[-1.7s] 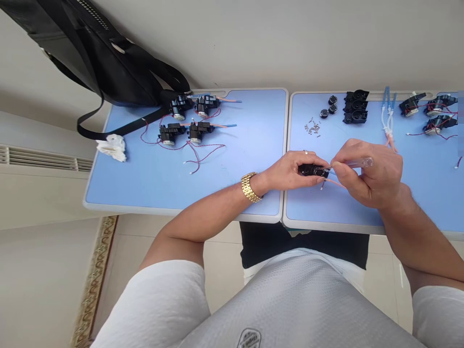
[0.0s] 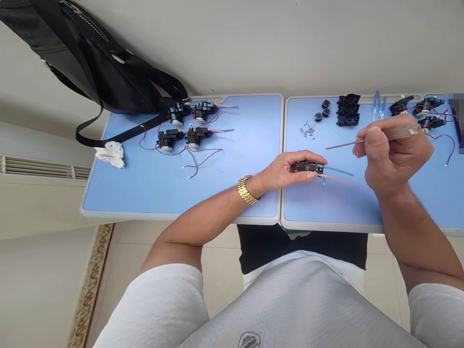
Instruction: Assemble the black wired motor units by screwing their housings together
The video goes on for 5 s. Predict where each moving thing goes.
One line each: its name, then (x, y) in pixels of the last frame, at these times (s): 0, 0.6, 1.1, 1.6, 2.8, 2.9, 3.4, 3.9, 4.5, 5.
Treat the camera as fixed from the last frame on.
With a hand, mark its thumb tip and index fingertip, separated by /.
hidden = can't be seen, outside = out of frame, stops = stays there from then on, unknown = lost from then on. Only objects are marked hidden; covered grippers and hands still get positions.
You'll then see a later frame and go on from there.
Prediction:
screwdriver with clear red handle: (368, 140) (351, 125) (342, 124) (340, 128) (354, 131) (353, 132) (351, 133) (352, 133) (357, 140) (356, 140)
left hand: (319, 179)/(325, 166) (323, 181)/(328, 170) (322, 178)/(328, 167) (322, 179)/(328, 169) (315, 165)/(323, 149) (314, 164)/(323, 149) (315, 161)/(322, 159) (314, 160)/(322, 161) (317, 167)/(324, 169) (316, 168)/(324, 169)
right hand: (370, 128)/(356, 141) (349, 121)/(347, 124) (341, 124)/(338, 124) (336, 129)/(333, 126) (357, 112)/(364, 128) (356, 115)/(362, 128) (352, 120)/(359, 130) (356, 116)/(362, 128) (364, 127)/(362, 134) (362, 129)/(361, 135)

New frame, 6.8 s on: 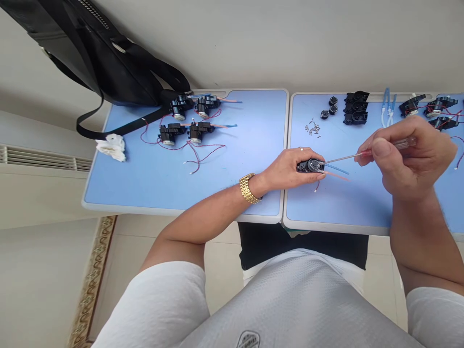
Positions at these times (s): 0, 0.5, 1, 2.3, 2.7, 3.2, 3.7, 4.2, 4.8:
screwdriver with clear red handle: (368, 152) (363, 153) (362, 153) (355, 161) (354, 162) (355, 158) (354, 156) (355, 157) (356, 162)
left hand: (328, 179)/(324, 168) (328, 180)/(324, 168) (327, 180)/(323, 168) (325, 177)/(321, 171) (325, 179)/(320, 172) (325, 178)/(322, 172) (326, 178)/(321, 175) (326, 180)/(319, 177) (326, 178)/(321, 173)
right hand: (369, 140)/(368, 149) (364, 142)/(358, 153) (363, 144)/(359, 154) (354, 153)/(350, 167) (349, 155)/(350, 165) (347, 157)/(353, 163) (354, 149)/(355, 158) (348, 151)/(359, 160) (347, 157)/(358, 166)

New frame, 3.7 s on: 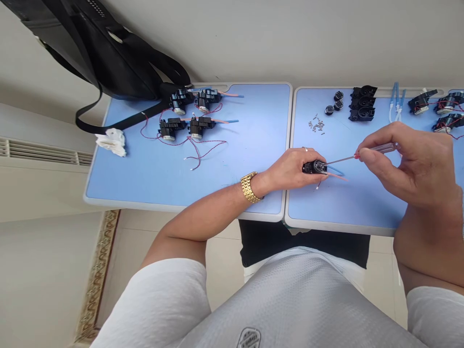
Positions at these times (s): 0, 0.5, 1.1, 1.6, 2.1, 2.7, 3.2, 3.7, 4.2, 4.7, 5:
screwdriver with clear red handle: (362, 155) (362, 156) (363, 161) (362, 162) (361, 162) (360, 162) (359, 164) (359, 163) (358, 161) stops
right hand: (362, 148)/(362, 157) (355, 149)/(366, 159) (353, 156)/(365, 165) (352, 159)/(371, 166) (351, 157)/(366, 165) (351, 159)/(366, 165) (351, 159)/(356, 167) (354, 162)/(352, 163) (352, 161)/(350, 158) (352, 155)/(362, 162) (352, 155)/(357, 162)

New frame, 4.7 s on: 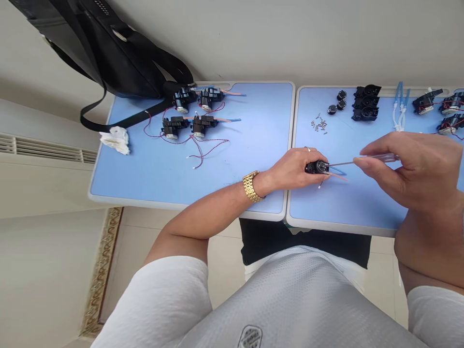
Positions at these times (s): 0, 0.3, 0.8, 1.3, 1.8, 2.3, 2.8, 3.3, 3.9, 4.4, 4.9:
right hand: (355, 155)/(365, 161) (355, 155)/(360, 161) (358, 160)/(356, 159) (354, 157)/(364, 157) (353, 155)/(370, 161) (351, 152)/(365, 159) (357, 158)/(360, 165) (361, 158)/(353, 161) (361, 157)/(356, 159) (357, 162)/(357, 154) (354, 164)/(363, 160)

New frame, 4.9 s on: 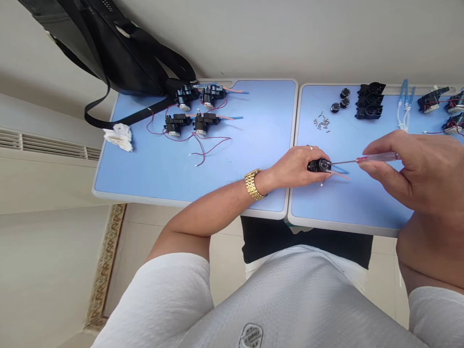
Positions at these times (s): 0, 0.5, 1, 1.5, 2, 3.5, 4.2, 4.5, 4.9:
screwdriver with clear red handle: (365, 159) (365, 159) (365, 158) (364, 157) (363, 156) (365, 158) (365, 156) (397, 144) (375, 135)
right hand: (358, 162)/(366, 159) (355, 156)/(375, 160) (356, 157)/(374, 161) (360, 154)/(370, 157) (364, 153)/(361, 156) (359, 158)/(374, 157) (357, 155)/(377, 153) (386, 139)/(388, 146) (375, 147)/(386, 134)

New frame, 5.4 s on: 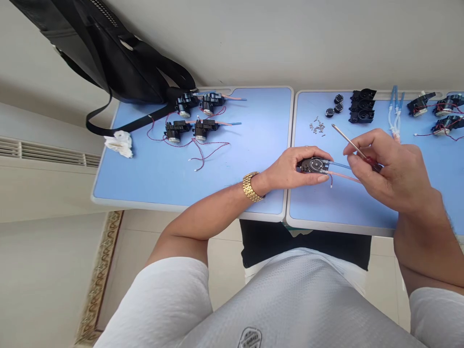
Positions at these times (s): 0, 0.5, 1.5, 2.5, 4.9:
black wired motor unit: (314, 165) (314, 166) (323, 164) (252, 104) (253, 114)
screwdriver with clear red handle: (360, 152) (345, 163) (361, 155) (353, 135) (387, 111)
left hand: (331, 181)/(331, 164) (327, 173)/(333, 167) (331, 179)/(326, 152) (258, 96)/(253, 105) unknown
right hand: (352, 156)/(346, 155) (337, 165)/(339, 171) (349, 164)/(356, 168) (348, 141)/(351, 148) (376, 117)/(382, 131)

